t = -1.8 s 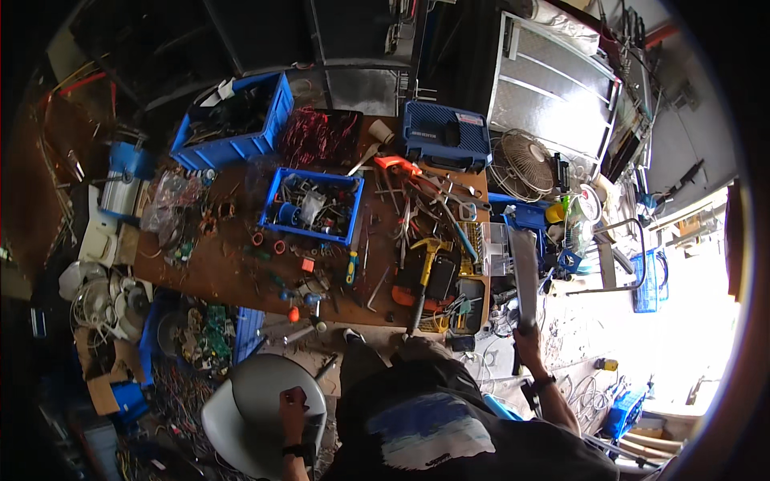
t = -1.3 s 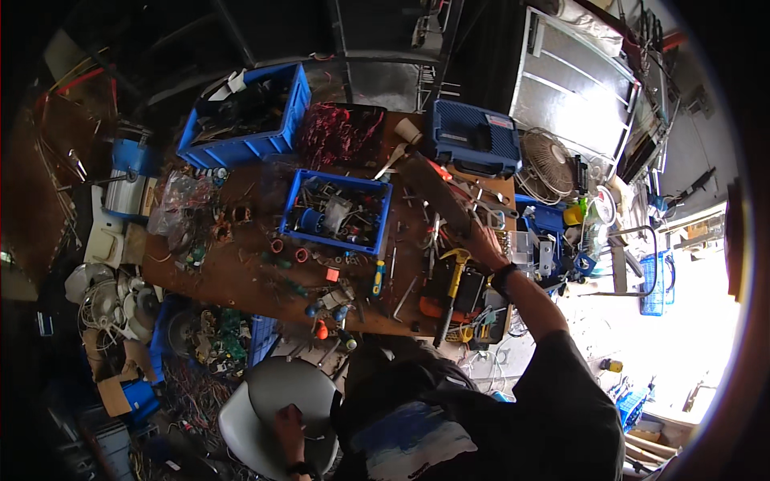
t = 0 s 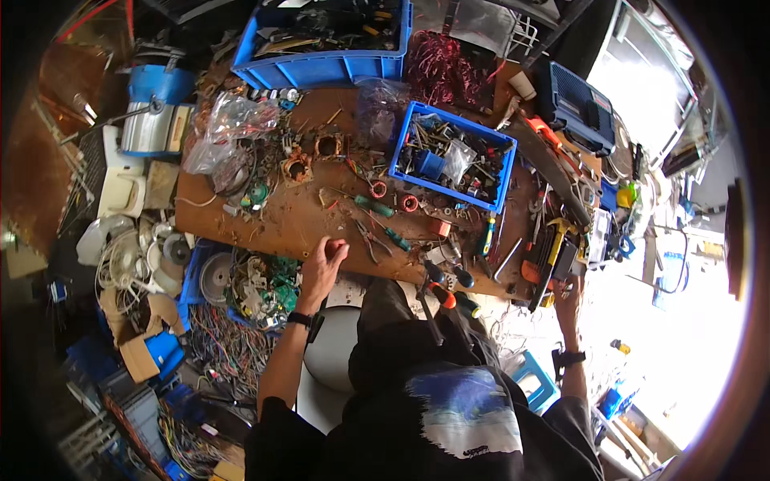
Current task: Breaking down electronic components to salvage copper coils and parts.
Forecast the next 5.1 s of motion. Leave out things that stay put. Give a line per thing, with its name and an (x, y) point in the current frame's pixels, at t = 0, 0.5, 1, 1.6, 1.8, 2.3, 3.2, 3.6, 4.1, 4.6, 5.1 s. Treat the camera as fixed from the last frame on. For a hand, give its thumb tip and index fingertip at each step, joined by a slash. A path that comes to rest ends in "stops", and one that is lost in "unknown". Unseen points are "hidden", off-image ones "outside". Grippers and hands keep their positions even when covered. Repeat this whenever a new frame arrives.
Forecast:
small yellow-taped coil bobbin with copper wire: hidden (304, 252) (304, 252) (304, 252) (304, 252) (305, 252) (309, 252) (314, 265) (327, 285) (339, 289) (332, 282)
left hand: (347, 248)/(335, 239) (422, 228)/(427, 218) (380, 250)/(386, 243) (298, 330)/(297, 324) (294, 326)/(292, 321) (314, 250)/(309, 248) (286, 240)/(297, 237) (294, 250)/(304, 246) (306, 274)/(315, 266) (322, 302)/(327, 282) (316, 297)/(319, 278)
right hand: (558, 284)/(566, 274) (518, 361)/(527, 354) (547, 333)/(553, 325) (486, 373)/(471, 404) (461, 397)/(450, 399) (419, 343)/(416, 324) (298, 261)/(306, 246) (307, 275)/(313, 263) (332, 296)/(330, 287) (355, 306)/(351, 296) (352, 300)/(344, 284)

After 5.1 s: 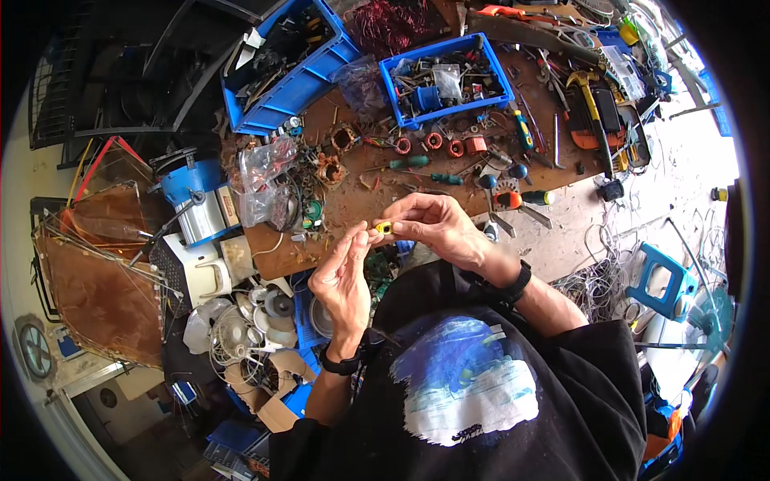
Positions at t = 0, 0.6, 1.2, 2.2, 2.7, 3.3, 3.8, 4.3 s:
left hand: (361, 237)/(361, 223) (373, 244)/(369, 225) (384, 248)/(372, 224) (376, 246)/(358, 228) (380, 244)/(368, 227) (385, 241)/(373, 231) (385, 237)/(368, 226) (387, 233)/(370, 222)
right hand: (398, 226)/(386, 217) (398, 229)/(391, 215) (400, 234)/(393, 221) (398, 233)/(392, 222) (401, 227)/(393, 217) (403, 230)/(396, 218) (403, 235)/(398, 224) (402, 231)/(401, 222)

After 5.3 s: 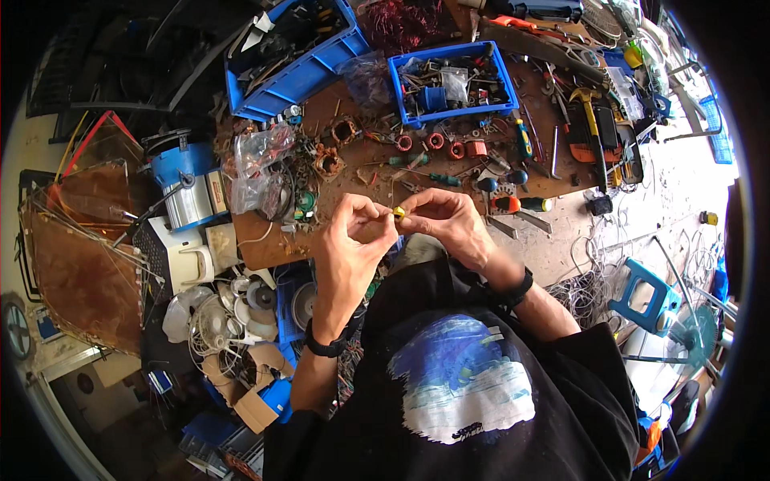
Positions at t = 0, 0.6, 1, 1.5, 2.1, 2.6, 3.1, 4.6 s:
small yellow-taped coil bobbin with copper wire: (398, 213) (398, 214) (397, 215) (381, 215) (388, 220) (394, 224) (395, 226) (422, 277)
left hand: (392, 221)/(376, 210) (393, 217)/(374, 209) (394, 216)/(379, 213) (377, 221)/(363, 208) (379, 222)/(382, 207) (387, 231)/(384, 214) (386, 232)/(384, 220) (419, 283)/(416, 276)
right hand: (408, 218)/(402, 211) (406, 221)/(400, 215) (403, 224)/(400, 214) (408, 226)/(408, 213) (400, 228)/(397, 219) (400, 233)/(399, 226) (400, 237)/(400, 221) (434, 282)/(423, 267)

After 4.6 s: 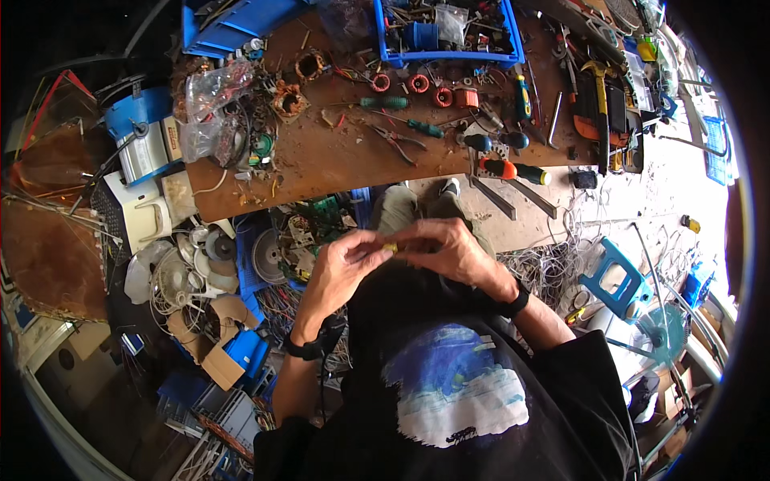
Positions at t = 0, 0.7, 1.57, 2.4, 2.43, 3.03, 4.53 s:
small yellow-taped coil bobbin with copper wire: (391, 247) (393, 267) (404, 216) (410, 250) (410, 250) (410, 232) (407, 241)
left hand: (387, 254)/(384, 244) (388, 270)/(393, 265) (397, 216)/(401, 212) (402, 253)/(404, 246) (401, 252)/(404, 245) (404, 237)/(403, 228) (402, 242)/(402, 238)
right hand: (406, 255)/(393, 236) (401, 265)/(398, 258) (411, 220)/(411, 213) (415, 253)/(413, 252) (415, 252)/(413, 252) (417, 239)/(415, 241) (409, 249)/(412, 246)

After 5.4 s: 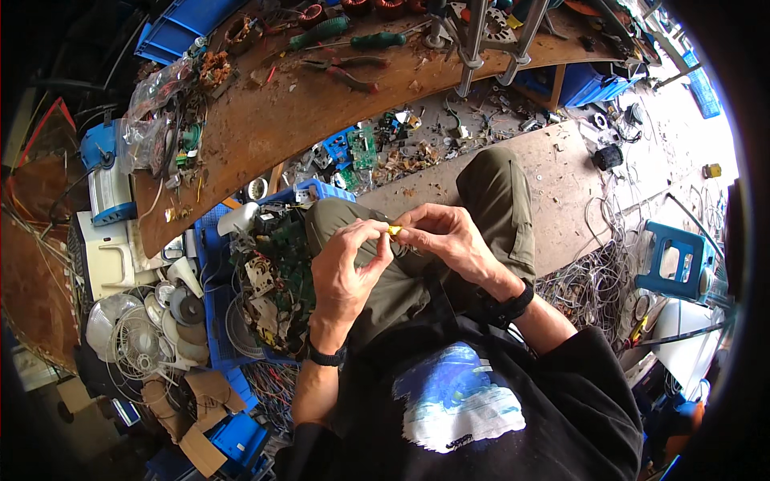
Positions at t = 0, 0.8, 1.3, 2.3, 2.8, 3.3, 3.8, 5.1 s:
small yellow-taped coil bobbin with copper wire: (393, 231) (396, 250) (403, 235) (414, 225) (416, 221) (421, 219) (442, 210) (419, 226)
strip of yellow tape: hidden hidden hidden (400, 227) (394, 219) (397, 218) (350, 218) (398, 233)
left hand: (386, 238)/(377, 227) (390, 247)/(375, 233) (393, 241)/(391, 229) (393, 234)/(376, 232) (383, 224)/(373, 223) (385, 222)/(376, 215) (336, 216)/(346, 210) (404, 236)/(395, 226)
right hand: (402, 235)/(396, 230) (407, 252)/(399, 243) (412, 241)/(404, 229) (415, 234)/(410, 218) (418, 229)/(415, 211) (421, 234)/(419, 214) (448, 216)/(441, 199) (420, 239)/(415, 215)

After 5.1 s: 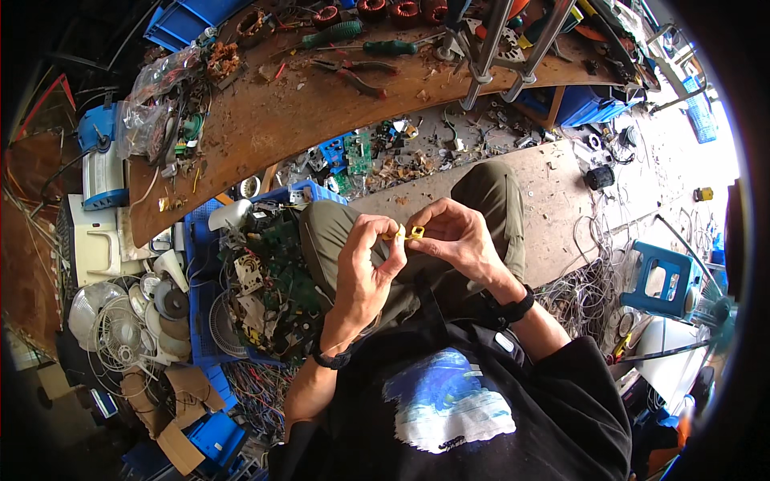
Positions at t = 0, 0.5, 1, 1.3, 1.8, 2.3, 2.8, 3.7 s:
small yellow-taped coil bobbin with copper wire: (417, 232) (405, 235) (402, 243) (413, 228) (451, 200) (437, 205) (445, 208) (456, 205)
strip of yellow tape: (397, 237) (395, 243) (365, 224) (353, 230) (238, 267) (265, 261) (280, 208) (321, 100)
left hand: (403, 240)/(395, 230) (393, 248)/(392, 241) (372, 229)/(365, 221) (357, 238)/(348, 229) (239, 269)/(237, 267) (271, 271)/(265, 260) (272, 136)/(272, 132) (312, 96)/(308, 92)
right hand: (418, 245)/(414, 220) (410, 243)/(410, 226) (411, 250)/(408, 239) (419, 233)/(418, 224) (454, 203)/(454, 197) (442, 208)/(442, 202) (449, 210)/(449, 205) (460, 207)/(460, 203)

